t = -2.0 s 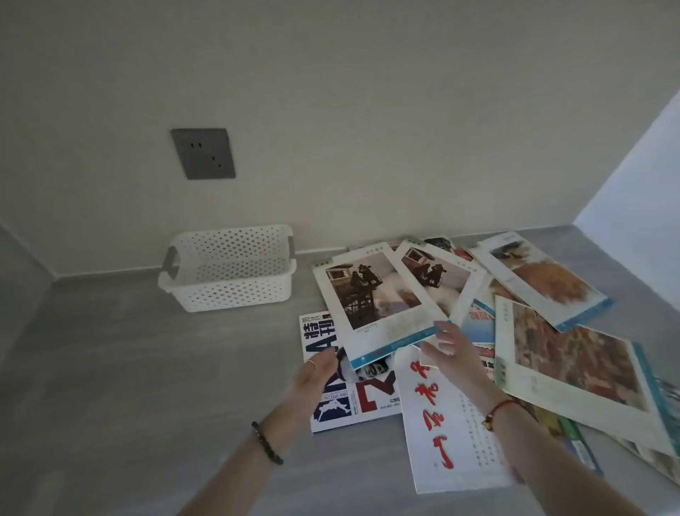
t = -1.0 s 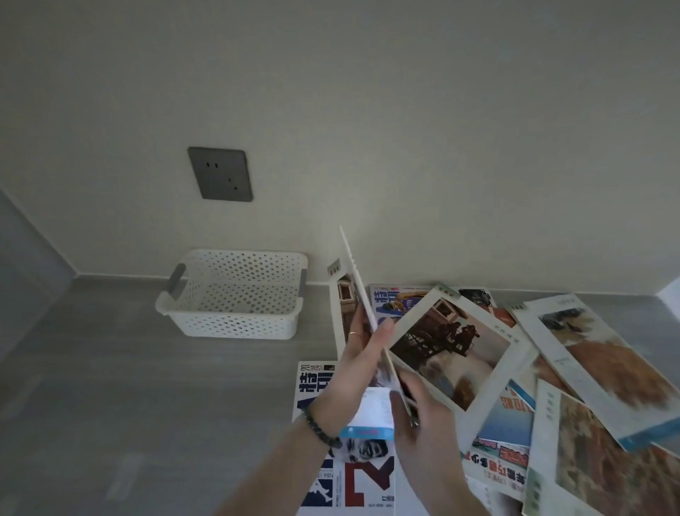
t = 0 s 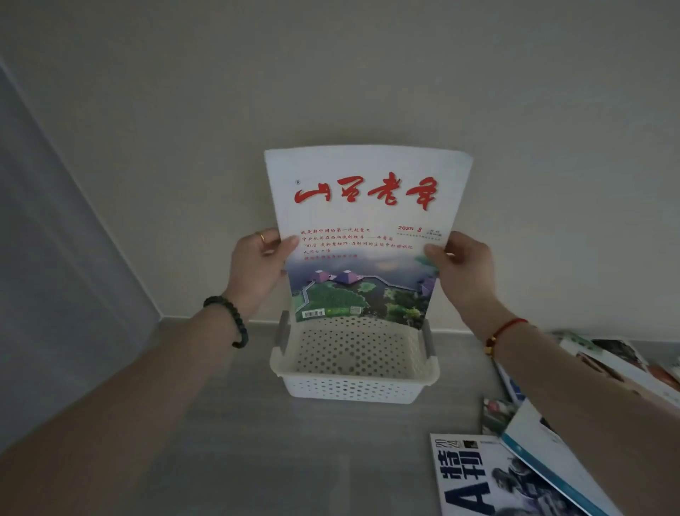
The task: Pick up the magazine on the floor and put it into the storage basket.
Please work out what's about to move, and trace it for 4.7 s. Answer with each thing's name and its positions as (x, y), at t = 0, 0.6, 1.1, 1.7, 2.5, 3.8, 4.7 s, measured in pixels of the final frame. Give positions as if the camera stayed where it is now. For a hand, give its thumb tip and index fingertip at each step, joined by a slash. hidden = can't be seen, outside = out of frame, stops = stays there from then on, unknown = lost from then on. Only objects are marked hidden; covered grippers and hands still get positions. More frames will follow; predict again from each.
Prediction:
white magazine with red title and green landscape cover: (364, 234) (357, 264) (353, 273) (353, 273) (353, 273) hidden hidden
white magazine with red title and green landscape cover: (606, 394) (606, 394) (606, 394) (581, 430) (553, 399) (362, 251) (358, 271)
left hand: (295, 235)/(299, 230) (301, 268)/(297, 266) (324, 303)/(317, 300) (612, 427)/(574, 401) (663, 447)/(653, 444) (292, 273)/(289, 265) (299, 281)/(292, 280)
right hand: (427, 248)/(423, 243) (407, 280)/(411, 275) (506, 378)/(504, 360) outside outside (416, 258)/(418, 255) (414, 277)/(416, 274)

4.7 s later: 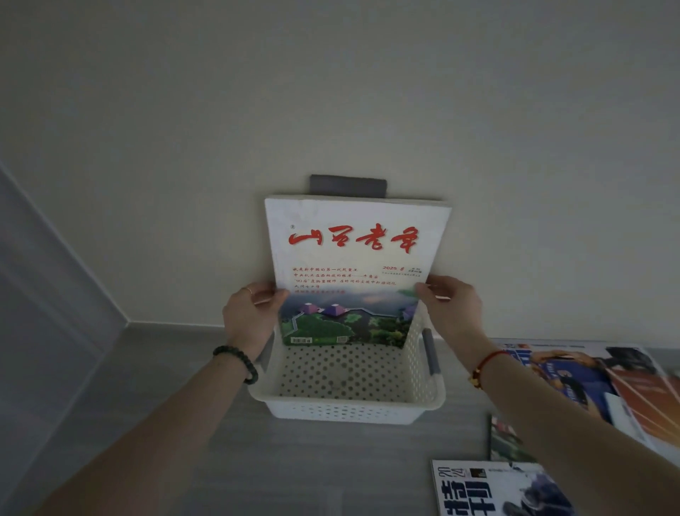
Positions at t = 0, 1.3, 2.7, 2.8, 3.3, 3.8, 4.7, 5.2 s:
white magazine with red title and autumn forest cover: outside outside outside (622, 370) (372, 245) (354, 265) (351, 274) (320, 265)
left hand: (284, 286)/(276, 285) outside outside outside/(668, 381) (309, 282)/(312, 264) (289, 264)/(282, 259) (278, 273)/(267, 272) (466, 331)/(463, 333)
right hand: (418, 283)/(420, 278) outside outside outside (503, 273)/(527, 293) (416, 279)/(420, 290) (430, 281)/(435, 273) outside

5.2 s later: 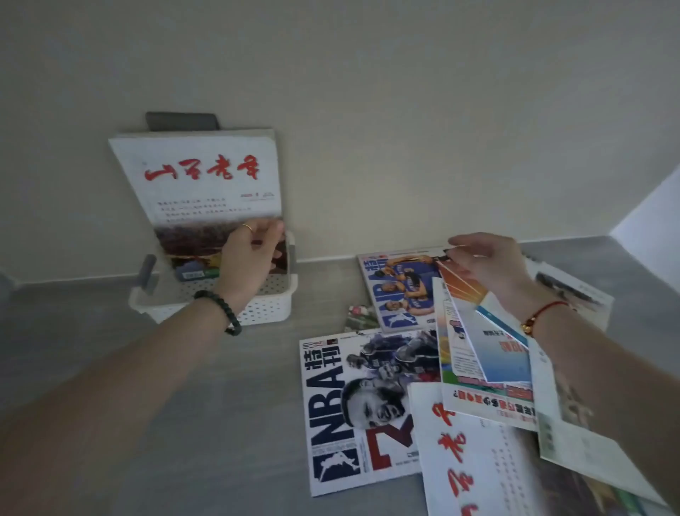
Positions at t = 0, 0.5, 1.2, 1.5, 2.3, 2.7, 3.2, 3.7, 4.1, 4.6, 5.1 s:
white magazine with orange title and pink cover: (579, 415) (579, 415) (620, 416) (631, 387) (274, 187) (223, 176) (235, 219) (221, 224) stops
white magazine with red title and autumn forest cover: (558, 303) (558, 303) (558, 303) (558, 303) (558, 303) (558, 303) (558, 303) (558, 303) (558, 303) (544, 321) (551, 306)
left hand: (278, 221)/(282, 226) (504, 320)/(497, 319) (543, 372)/(531, 363) (525, 340)/(524, 347) (165, 197)/(177, 195) (132, 188)/(128, 186) (163, 216)/(163, 212) (171, 217)/(157, 215) (346, 234)/(333, 230) (511, 285)/(488, 280) (556, 300)/(519, 288)
right hand: (449, 253)/(447, 244) (622, 350)/(624, 337) (619, 465)/(596, 429) (672, 352)/(663, 366) (343, 177)/(336, 167) (271, 164)/(265, 165) (273, 197)/(279, 191) (335, 232)/(337, 220) (502, 291)/(507, 276) (593, 340)/(605, 334) (594, 299)/(598, 296)

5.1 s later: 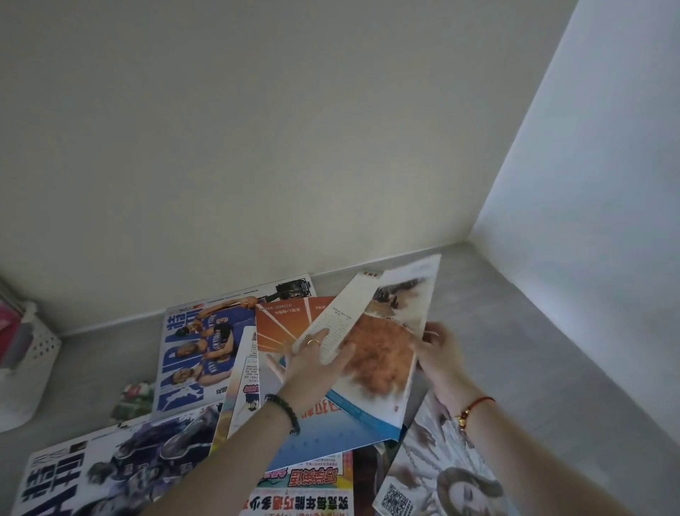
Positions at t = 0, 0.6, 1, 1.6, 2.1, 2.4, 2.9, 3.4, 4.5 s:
white magazine with red title and autumn forest cover: (374, 340) (240, 300) outside outside outside outside outside stops
Special Focus magazine with peach field cover and blue-orange back: (313, 388) (313, 388) (313, 388) (313, 388) (313, 388) (313, 388) (313, 388) (313, 388) (301, 329)
left hand: (352, 342)/(331, 327) (166, 294)/(182, 287) outside outside outside outside outside (184, 374)/(190, 356) (228, 357)/(214, 346)
right hand: (402, 331)/(408, 326) (241, 331)/(289, 281) (29, 272)/(33, 271) outside outside outside (153, 303)/(176, 276) (373, 391)/(391, 366) (355, 323)/(344, 316)

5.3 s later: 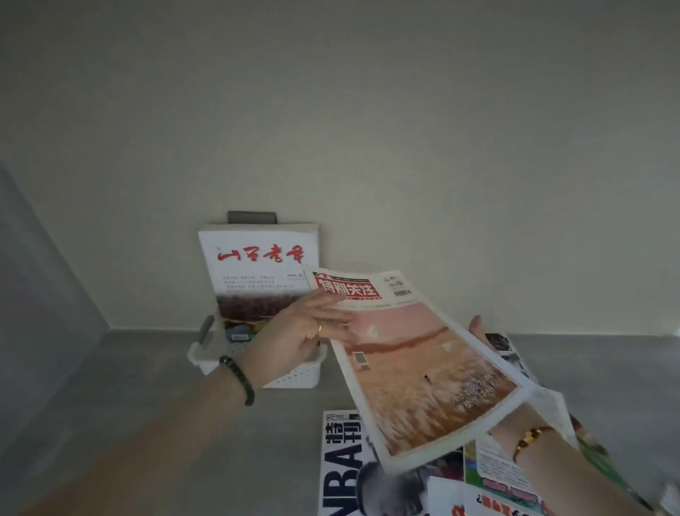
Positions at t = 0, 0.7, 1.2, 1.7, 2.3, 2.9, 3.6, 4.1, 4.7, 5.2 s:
Special Focus magazine with peach field cover and blue-orange back: (416, 362) (264, 259) (269, 296) (262, 294) (262, 294) (262, 294) (262, 294) (262, 294) (262, 294) hidden
Special Focus magazine with red and blue sunset cover: (521, 457) (521, 457) (521, 457) (521, 457) (526, 458) (525, 467) (556, 452) (404, 411) (259, 264) (269, 297)
left hand: (320, 334)/(355, 328) (208, 259)/(210, 253) (224, 292)/(216, 294) (254, 327)/(246, 328) (495, 442)/(481, 432) (490, 495)/(457, 463) (467, 423)/(466, 409) (351, 384)/(359, 360) (201, 256)/(205, 247) (223, 296)/(216, 291)
right hand: (433, 334)/(412, 326) (300, 264)/(295, 263) (303, 296)/(307, 296) (382, 350)/(379, 346) outside outside (577, 465)/(582, 459) (469, 355)/(436, 359) (301, 272)/(294, 268) (304, 297)/(307, 291)

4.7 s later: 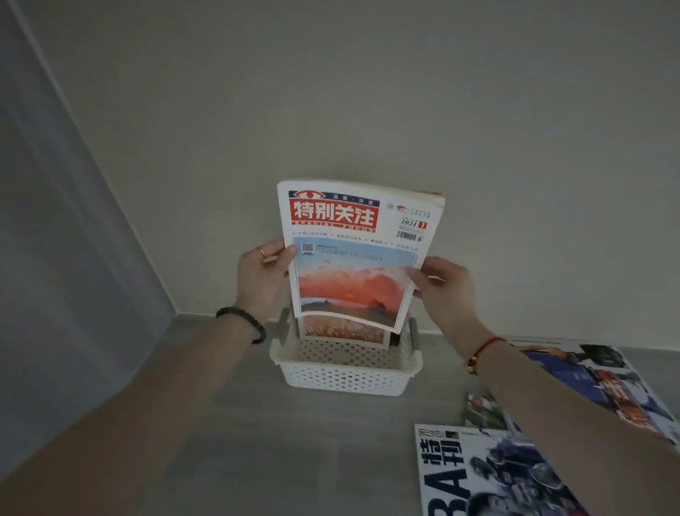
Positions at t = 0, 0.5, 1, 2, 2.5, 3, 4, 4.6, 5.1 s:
Special Focus magazine with red and blue sunset cover: (356, 259) (354, 297) (348, 295) (318, 279) stops
magazine with woman and reaching hands on cover: outside outside outside outside outside outside outside (446, 388) (337, 255)
left hand: (296, 247)/(298, 236) (305, 289)/(297, 284) (302, 289)/(287, 282) outside outside outside outside (372, 360)/(365, 339) (290, 263)/(296, 257)
right hand: (408, 270)/(403, 266) (393, 295)/(396, 288) (399, 295)/(402, 288) outside outside outside outside (510, 344)/(498, 362) (388, 261)/(379, 260)

